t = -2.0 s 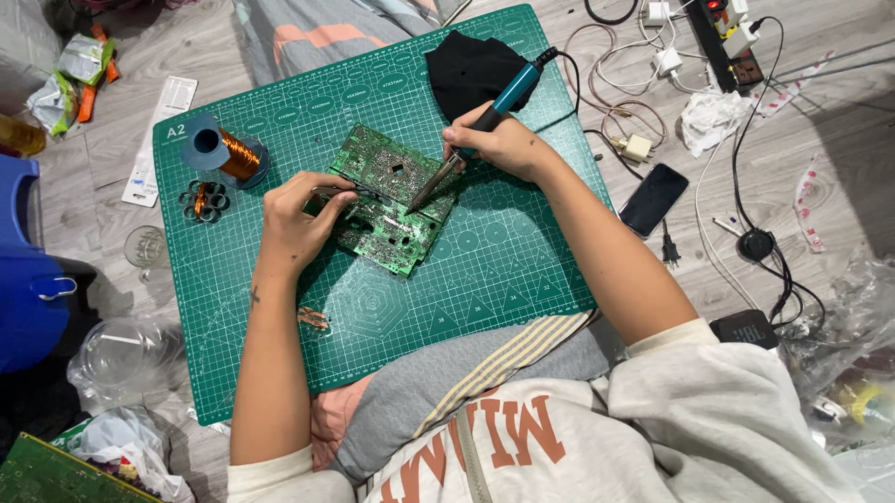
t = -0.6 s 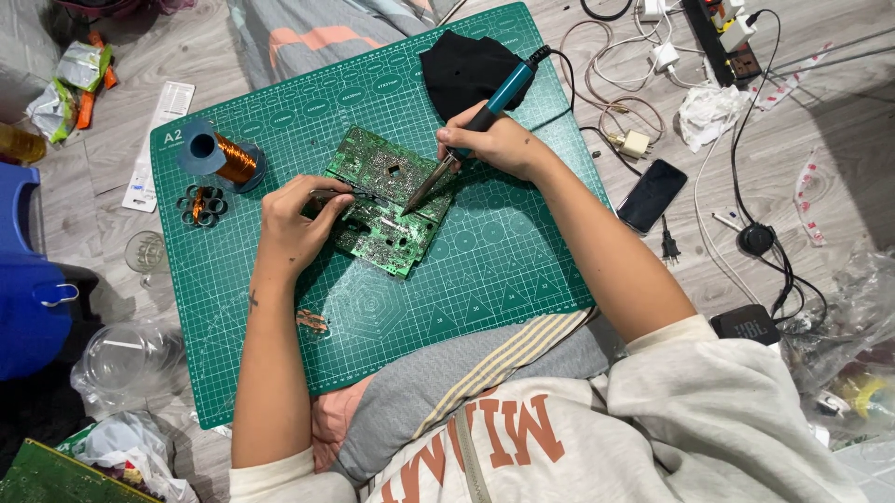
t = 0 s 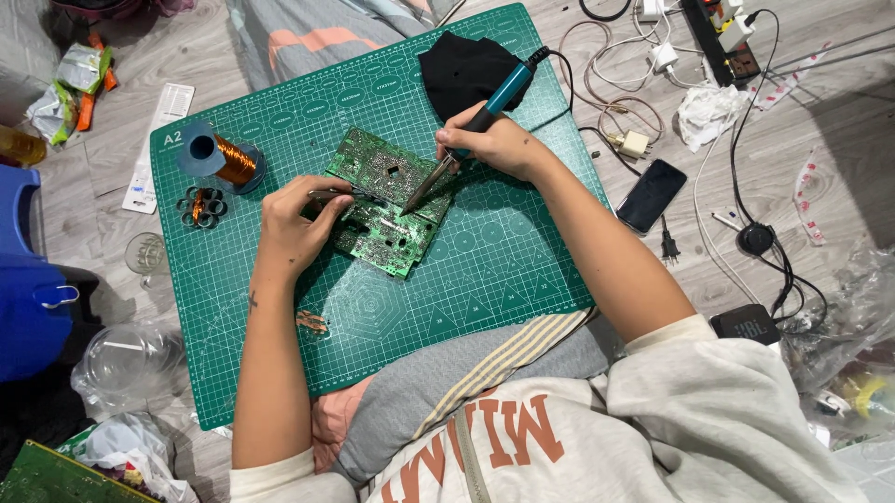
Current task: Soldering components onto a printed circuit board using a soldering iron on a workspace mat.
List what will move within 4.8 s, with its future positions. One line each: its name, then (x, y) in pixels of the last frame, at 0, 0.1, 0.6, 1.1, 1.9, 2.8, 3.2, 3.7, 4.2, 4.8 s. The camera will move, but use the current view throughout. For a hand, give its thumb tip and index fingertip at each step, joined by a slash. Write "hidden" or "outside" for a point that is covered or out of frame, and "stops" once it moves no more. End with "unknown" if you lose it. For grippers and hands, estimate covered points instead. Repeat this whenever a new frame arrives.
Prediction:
teal soldering iron: (475, 127) (476, 127) (476, 126) (477, 126) (477, 124) (477, 124) (478, 124) (477, 124) (460, 132) (454, 150)
left hand: (348, 191)/(351, 187) (348, 192)/(351, 186) (349, 194)/(354, 184) (350, 194)/(350, 194) (350, 193)/(347, 195) (350, 193)/(348, 195) (350, 194)/(347, 195) (350, 193)/(348, 195) (335, 187)/(319, 186) (336, 186)/(329, 193)
right hand: (438, 135)/(438, 153) (437, 135)/(438, 153) (435, 134)/(436, 155) (438, 135)/(438, 154) (438, 132)/(442, 149) (439, 132)/(441, 151) (439, 133)/(439, 150) (440, 131)/(439, 148) (433, 137)/(449, 135) (437, 150)/(457, 171)

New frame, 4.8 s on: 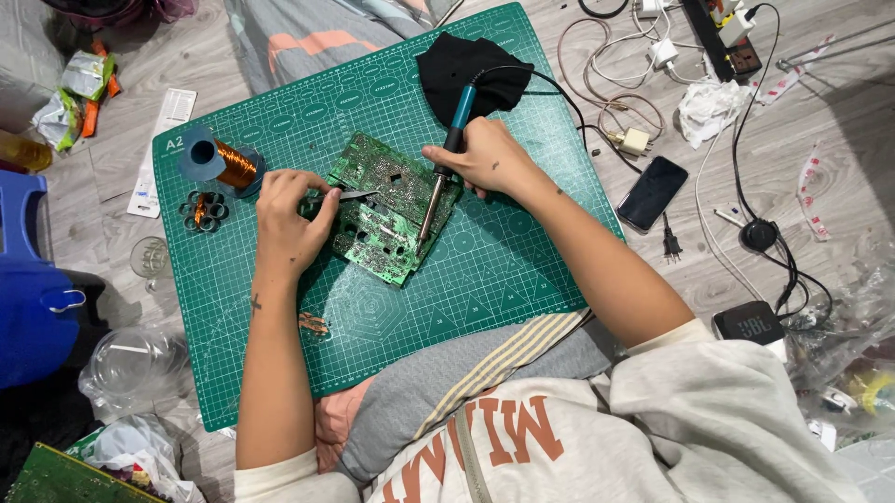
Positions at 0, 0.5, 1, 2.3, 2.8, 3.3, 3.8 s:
left hand: (336, 188)/(329, 194) (334, 185)/(336, 172) (340, 199)/(347, 217) (280, 209)/(313, 192) (285, 205)/(308, 227) (289, 195)/(296, 161) (443, 217)/(434, 191)
right hand: (436, 150)/(456, 171) (441, 147)/(470, 176) (464, 119)/(471, 157) (470, 124)/(434, 123) (458, 125)/(427, 137) (421, 162)/(406, 151) (379, 259)/(359, 239)

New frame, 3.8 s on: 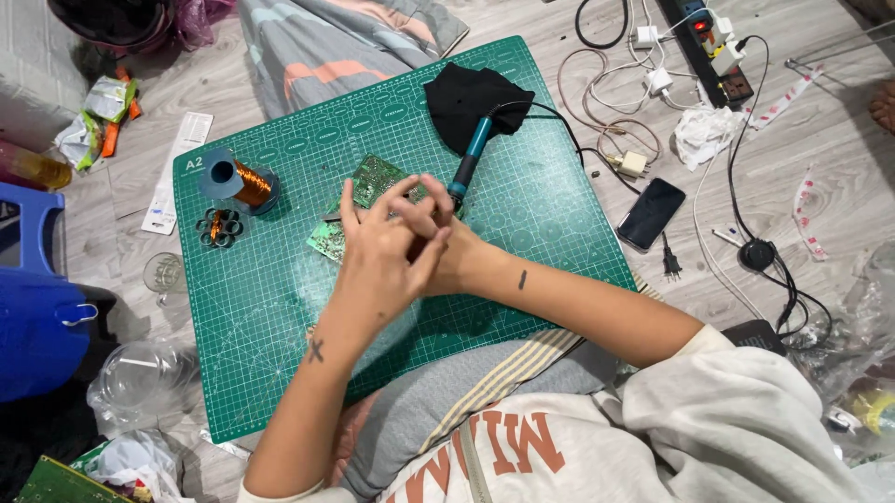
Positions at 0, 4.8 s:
left hand: (446, 231)/(437, 206) (361, 477)/(372, 466)
right hand: (383, 272)/(365, 252) (623, 205)/(619, 210)

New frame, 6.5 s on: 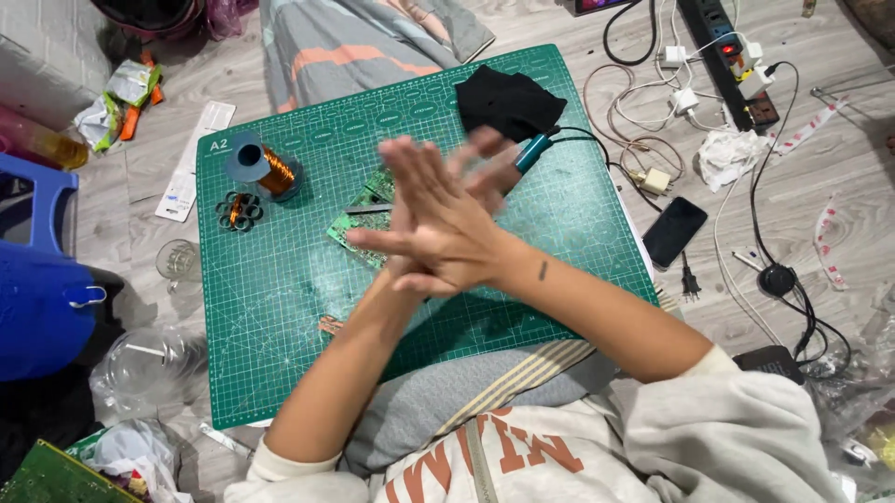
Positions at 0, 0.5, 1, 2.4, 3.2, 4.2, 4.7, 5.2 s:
teal soldering iron: (506, 179) (506, 179) (506, 194) (503, 144) (505, 151) stops
left hand: (392, 152)/(488, 134) (365, 154)/(378, 213) (395, 204)/(394, 193) (385, 201)/(386, 201) (380, 202)/(386, 201) (379, 215)/(384, 210) (380, 216)/(388, 206) (396, 206)/(403, 201)
right hand: (392, 280)/(346, 229) (483, 135)/(489, 119) (495, 171)/(516, 189) (471, 165)/(468, 151) (476, 164)/(476, 171) stops

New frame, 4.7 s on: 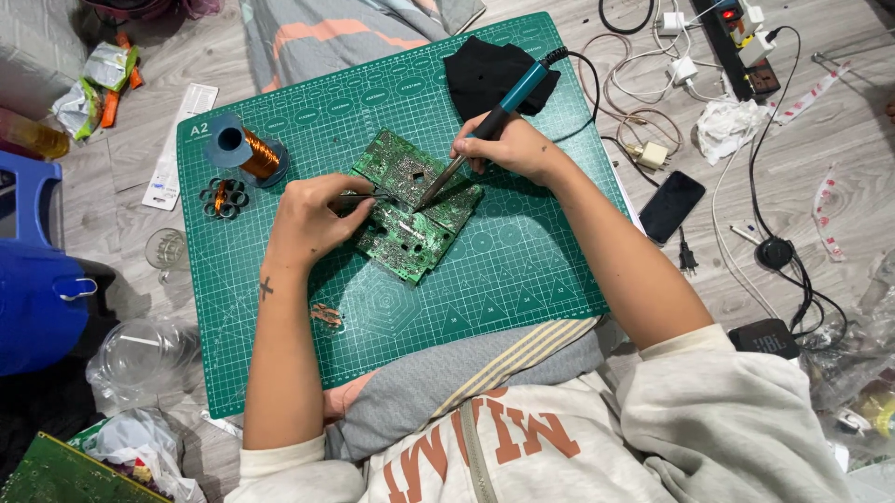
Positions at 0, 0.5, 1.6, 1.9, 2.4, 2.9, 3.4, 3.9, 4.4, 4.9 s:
left hand: (364, 203)/(371, 193) (379, 193)/(386, 187) stops
right hand: (459, 144)/(461, 154) (458, 146)/(460, 156) (458, 162)/(451, 160) (457, 165)/(450, 162) (455, 172)/(446, 171) stops

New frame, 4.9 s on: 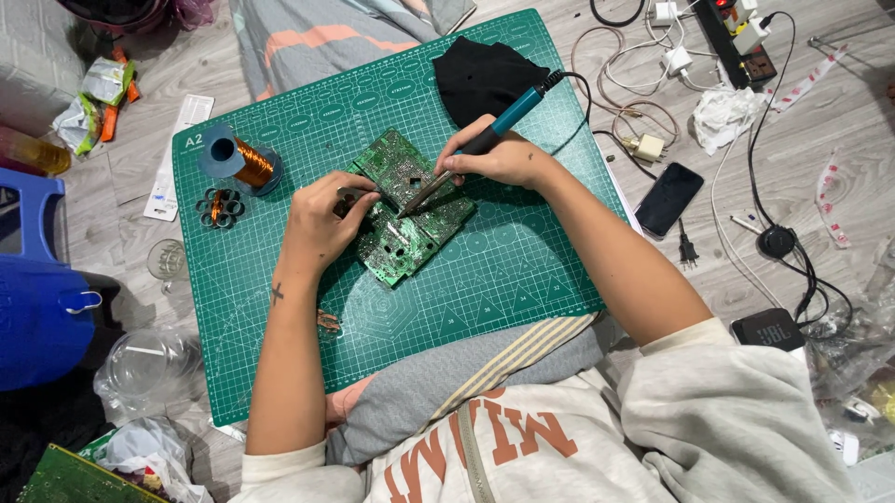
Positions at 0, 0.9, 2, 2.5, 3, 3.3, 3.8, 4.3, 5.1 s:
left hand: (373, 192)/(374, 190) (373, 195)/(370, 189) (371, 192)/(374, 190) (372, 193)/(375, 191) (367, 188)/(373, 189) (367, 186)/(373, 187) (367, 188)/(372, 188) (364, 189)/(353, 187) (358, 206)/(359, 200)

